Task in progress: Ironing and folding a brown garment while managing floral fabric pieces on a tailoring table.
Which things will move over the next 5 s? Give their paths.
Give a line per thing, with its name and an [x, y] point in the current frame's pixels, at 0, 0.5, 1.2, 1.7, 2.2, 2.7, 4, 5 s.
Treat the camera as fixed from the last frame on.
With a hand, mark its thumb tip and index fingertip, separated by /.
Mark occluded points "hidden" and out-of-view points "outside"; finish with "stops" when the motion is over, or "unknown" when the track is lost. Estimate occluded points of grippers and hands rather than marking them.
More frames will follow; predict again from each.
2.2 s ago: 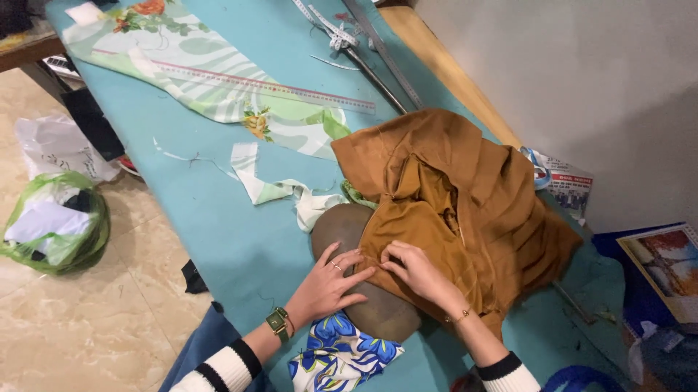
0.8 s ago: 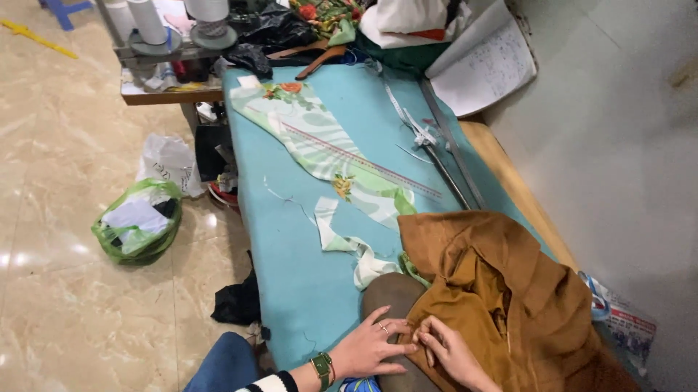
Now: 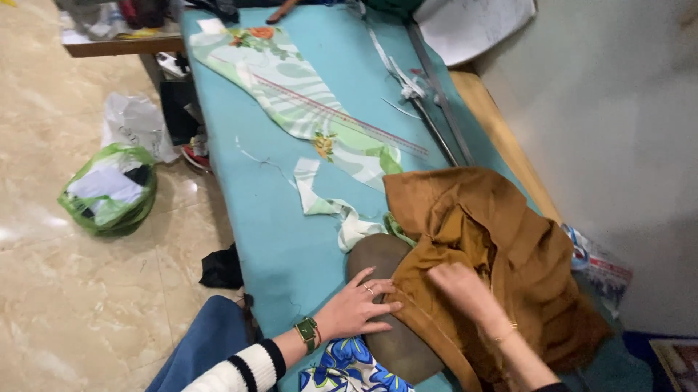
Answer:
brown pleated garment: [485, 267] [479, 269] [472, 267] [471, 265] [470, 263] [468, 261] [471, 253] [475, 254]
blue and white floral cloth: [349, 371] [349, 371] [349, 371] [349, 371] [349, 371] [349, 371] [446, 330] [458, 339]
left hand: [392, 328]/[399, 307] [391, 328]/[399, 300] [387, 311]/[406, 283] [405, 299]/[400, 294] [402, 301]/[412, 310] [402, 306]/[421, 306] [401, 302]/[410, 301] [404, 302]/[411, 301]
right hand: [445, 279]/[438, 282] [411, 308]/[414, 301] [404, 299]/[403, 298] [429, 330]/[435, 327] [452, 324]/[458, 326] [452, 364]/[465, 359] [462, 374]/[467, 370] outside

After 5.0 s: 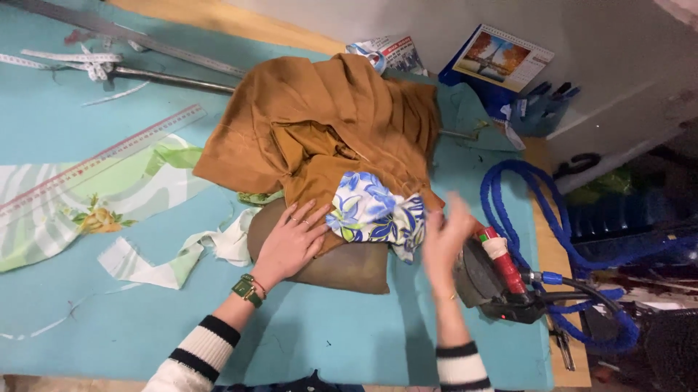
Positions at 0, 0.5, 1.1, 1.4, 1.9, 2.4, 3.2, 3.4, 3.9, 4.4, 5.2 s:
blue and white floral cloth: [376, 216] [398, 215] [475, 182] [347, 222] [349, 223] [350, 226] [339, 220] [339, 212] stops
steam iron with red handle: [491, 274] [491, 274] [491, 274] [491, 274] [491, 274] [491, 274] [410, 272] [367, 253] [362, 244] stops
left hand: [324, 238]/[327, 229] [323, 239]/[333, 225] [324, 238]/[335, 223] [323, 246]/[327, 231] [295, 226]/[296, 205] [328, 269]/[330, 258] [329, 276]/[323, 255] [323, 273]/[318, 259] [313, 269]/[309, 264] [296, 263]/[294, 257] [296, 266]/[294, 260]
right hand: [427, 216]/[441, 201] [440, 212]/[437, 207] [455, 195]/[457, 195] [338, 254]/[331, 244] [325, 276]/[320, 252] [416, 248]/[428, 230] [403, 257]/[404, 231] [358, 245]/[364, 222] [353, 239]/[364, 223] [349, 246]/[364, 224] [350, 245]/[361, 226]

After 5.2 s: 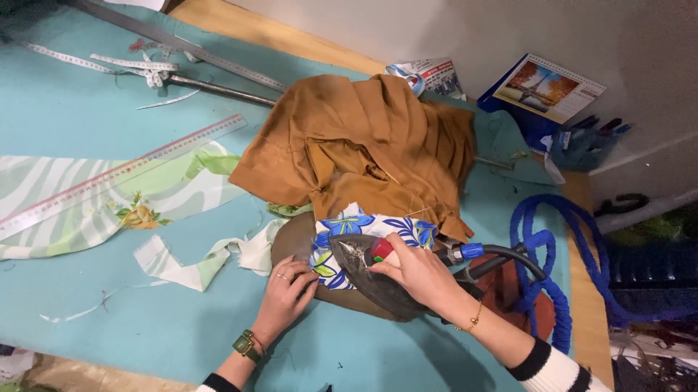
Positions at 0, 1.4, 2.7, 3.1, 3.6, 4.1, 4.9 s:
blue and white floral cloth: [363, 231] [363, 231] [363, 231] [363, 231] [369, 243] [373, 237] [183, 85]
steam iron with red handle: [388, 273] [390, 266] [393, 263] [419, 281] [529, 317] [518, 296] [506, 293]
left hand: [316, 281]/[315, 275] [327, 284]/[326, 275] [333, 287]/[337, 276] [333, 286]/[337, 275] [339, 286]/[345, 264] [348, 250]/[347, 249] [361, 295]/[364, 250]
right hand: [373, 268]/[386, 249] [374, 267]/[395, 254] [373, 261]/[393, 246] [401, 276]/[416, 267] [526, 292]/[539, 305] [525, 270]/[529, 279] [350, 295]/[358, 242]

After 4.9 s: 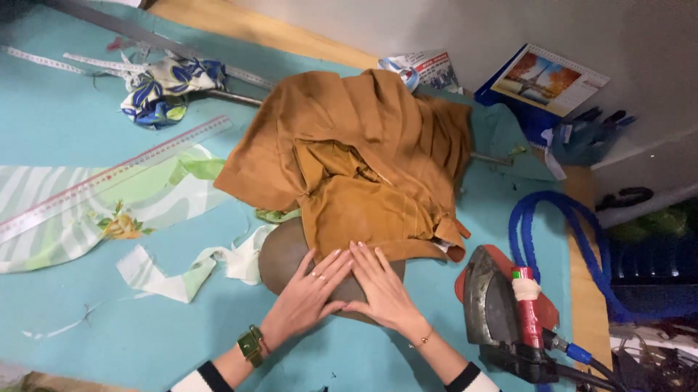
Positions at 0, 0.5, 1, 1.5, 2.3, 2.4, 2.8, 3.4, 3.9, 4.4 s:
brown pleated garment: [351, 163] [351, 163] [350, 163] [350, 135] [389, 56] [362, 81] [304, 154] [298, 31] [298, 164] [298, 181]
left hand: [350, 304]/[352, 258] [337, 292]/[346, 262] [345, 253]/[331, 252] [414, 230]/[379, 202] [349, 15]/[359, 32] outside/[322, 10] [224, 94]/[223, 70] [282, 27]/[294, 19] [324, 273]/[329, 266] [356, 267]/[359, 260]
right hand: [339, 305]/[346, 249] [389, 260]/[397, 226] [352, 270]/[357, 237] [362, 134]/[374, 137] outside outside [406, 50]/[402, 46] outside [402, 227]/[401, 214] [393, 256]/[396, 232]

